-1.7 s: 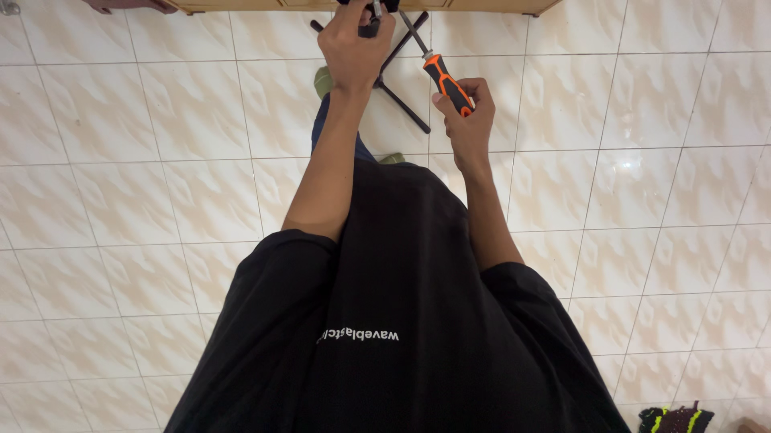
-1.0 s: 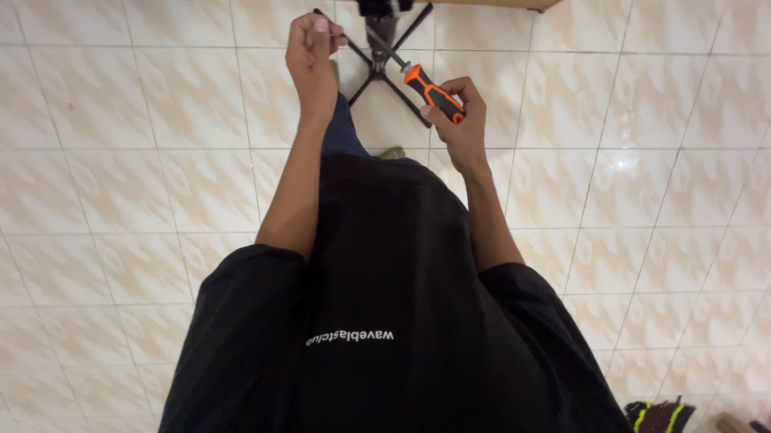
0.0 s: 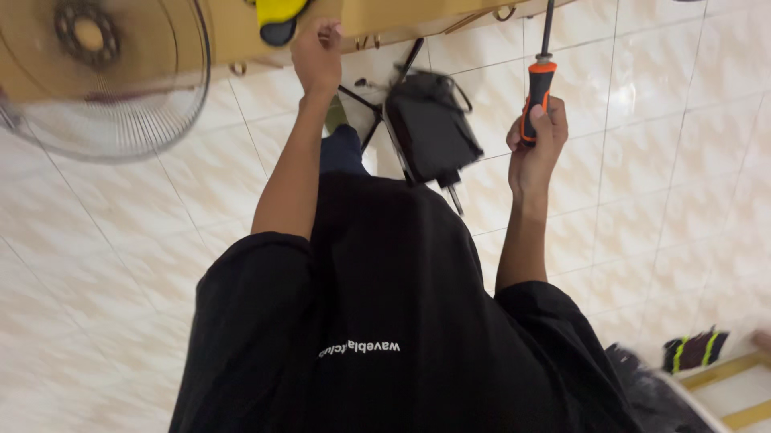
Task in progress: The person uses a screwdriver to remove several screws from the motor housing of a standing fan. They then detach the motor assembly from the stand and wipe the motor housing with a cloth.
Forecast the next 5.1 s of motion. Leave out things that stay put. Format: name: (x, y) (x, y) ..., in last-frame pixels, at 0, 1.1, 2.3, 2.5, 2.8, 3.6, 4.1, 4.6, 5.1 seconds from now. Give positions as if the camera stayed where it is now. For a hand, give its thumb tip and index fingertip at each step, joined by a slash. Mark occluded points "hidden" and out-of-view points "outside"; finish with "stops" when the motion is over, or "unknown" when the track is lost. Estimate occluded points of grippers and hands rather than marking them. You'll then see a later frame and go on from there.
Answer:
orange and black screwdriver: (541, 82) (530, 68) (536, 133) (541, 159) (555, 178) (546, 183) (493, 150) (466, 160) (493, 163)
black fan motor assembly: (428, 123) (428, 123) (428, 123) (428, 123) (422, 137) (368, 181) (379, 266) (371, 237) (323, 205)
fan stand pole with cross base: (378, 108) (378, 108) (378, 108) (378, 108) (400, 120) (414, 133) (473, 165) (512, 189) (562, 191)
left hand: (341, 18)/(337, 15) outside (355, 137)/(354, 120) (395, 156)/(376, 133) (449, 142)/(416, 127) (415, 172)/(386, 162) (393, 237)/(369, 193) (336, 213)/(313, 174) (349, 185)/(331, 150)
right hand: (540, 105)/(534, 106) (523, 87)/(522, 97) (542, 153)/(528, 150) (550, 178)/(536, 174) (561, 201)/(550, 196) (552, 203)/(546, 200) (509, 166)/(485, 164) (474, 179)/(454, 180) (484, 185)/(481, 175)

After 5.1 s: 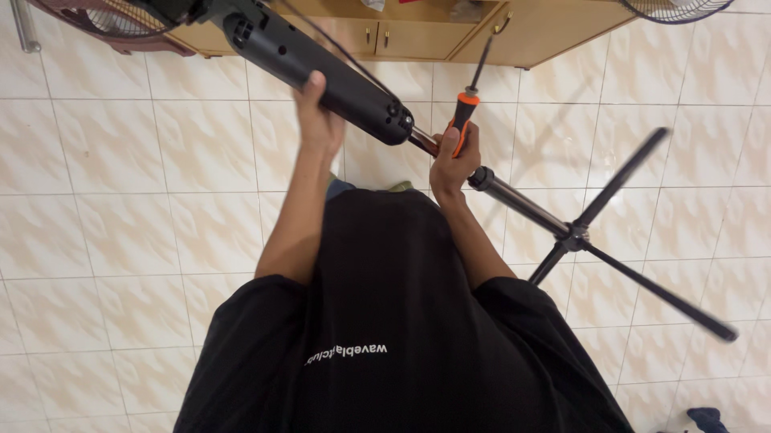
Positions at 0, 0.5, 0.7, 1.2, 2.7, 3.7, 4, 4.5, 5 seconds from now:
orange and black screwdriver: (465, 108) (443, 123) (428, 152) (424, 148) (434, 121) (439, 123) (461, 106) (486, 65) (483, 65)
black fan motor assembly: (283, 51) (227, 55) (201, 41) (204, 51) (215, 61) (251, 80) (269, 45) outside (255, 6)
fan stand pole with cross base: (536, 214) (542, 194) (514, 181) (472, 150) (470, 145) (464, 164) (482, 157) (642, 173) (653, 183)
small silver screw: (407, 120) (375, 119) (363, 114) (358, 109) (367, 107) (370, 123) (376, 99) (353, 56) (357, 64)
left hand: (319, 72)/(311, 45) (298, 71)/(263, 29) (290, 68)/(245, 18) (297, 75)/(249, 15) (307, 76)/(255, 28) (312, 86)/(282, 59) (300, 56)/(290, 36) outside (221, 11)/(228, 16)
right hand: (453, 127)/(452, 124) (439, 143)/(448, 134) (432, 167)/(443, 153) (426, 163)/(441, 148) (449, 110)/(462, 123) (449, 125)/(463, 119) (461, 121)/(480, 91) (500, 75)/(519, 57) (507, 74)/(514, 56)

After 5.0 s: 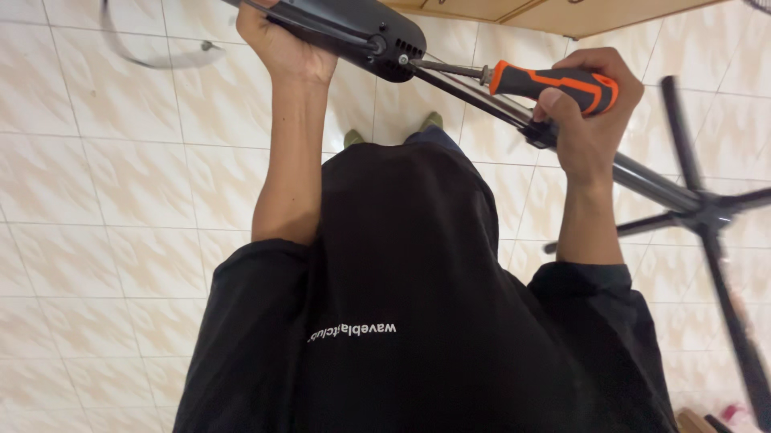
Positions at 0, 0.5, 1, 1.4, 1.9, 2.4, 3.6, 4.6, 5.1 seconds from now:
orange and black screwdriver: (530, 82) (494, 79) (475, 66) (466, 74) (421, 30) outside outside outside outside
black fan motor assembly: (337, 24) (316, 19) outside outside outside outside outside outside outside
fan stand pole with cross base: (651, 183) (559, 115) (552, 105) (572, 147) (500, 152) (405, 161) (400, 136) (374, 89) (378, 92)
small silver screw: (404, 59) (391, 46) (385, 31) (385, 44) (376, 14) outside outside outside outside
left hand: outside outside/(274, 7) outside outside outside outside outside outside outside
right hand: (552, 95)/(561, 78) (499, 96)/(526, 73) (469, 70)/(494, 51) (461, 82)/(483, 59) (414, 44)/(431, 27) outside outside outside outside

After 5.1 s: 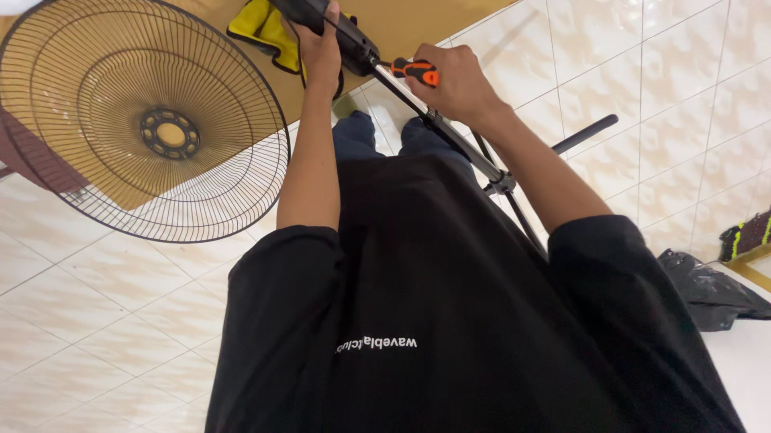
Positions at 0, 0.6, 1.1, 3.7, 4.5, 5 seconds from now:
orange and black screwdriver: (411, 70) (409, 66) (401, 54) (402, 61) (402, 54) (388, 56)
black fan motor assembly: (323, 22) (336, 28) (338, 29) (334, 29) stops
right hand: (409, 80)/(419, 68) (407, 75)/(415, 54) (399, 45)/(428, 55) (409, 74)/(397, 62) (396, 57)/(414, 45) (374, 65)/(387, 36)

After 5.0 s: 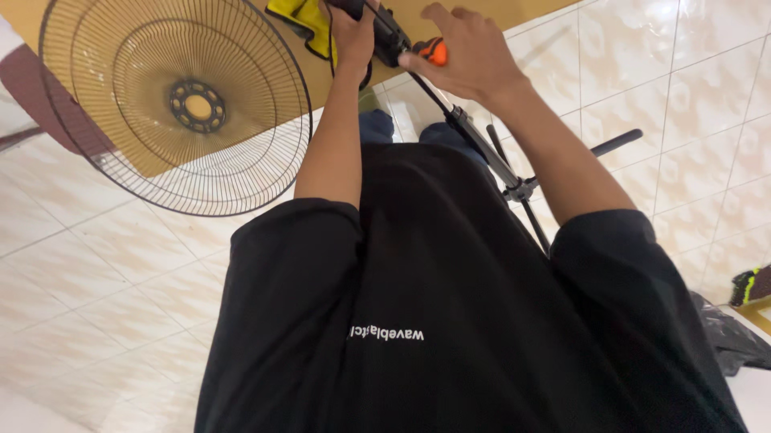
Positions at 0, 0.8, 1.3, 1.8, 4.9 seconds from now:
orange and black screwdriver: (429, 52) (430, 50) (435, 47) (443, 38) (496, 1)
fan stand pole with cross base: (494, 160) (501, 163) (499, 161) hidden (520, 144)
right hand: (415, 60)/(430, 32) (418, 62)/(426, 7) (426, 53)/(435, 7) (437, 46)/(445, 7) (393, 25)/(409, 23)

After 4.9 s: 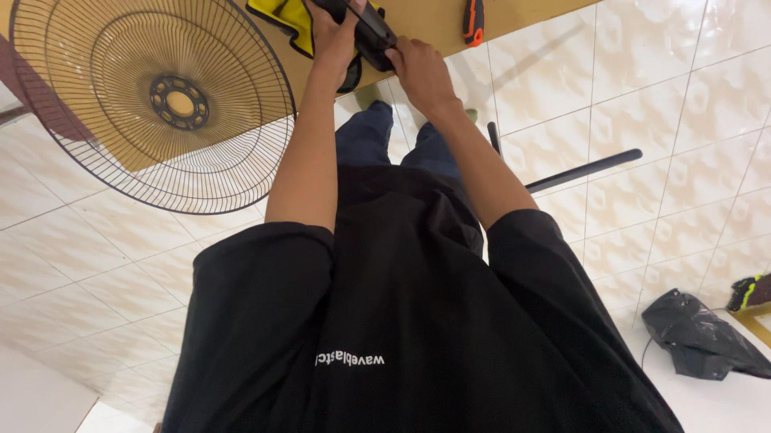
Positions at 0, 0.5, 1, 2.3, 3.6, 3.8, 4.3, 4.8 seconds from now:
black fan motor assembly: hidden (357, 20) (356, 19) (356, 13) (360, 24) (360, 23) (361, 27) (339, 18)
fan stand pole with cross base: (492, 168) (492, 168) (492, 168) (492, 168) (484, 167) (488, 171) (503, 192) (520, 124)
right hand: (368, 32)/(386, 31) (366, 33)/(380, 24) (370, 39)/(384, 30) (366, 43)/(391, 33) (376, 72)/(393, 42) (387, 71)/(401, 47) (415, 115)/(424, 111) (487, 129)/(479, 122)

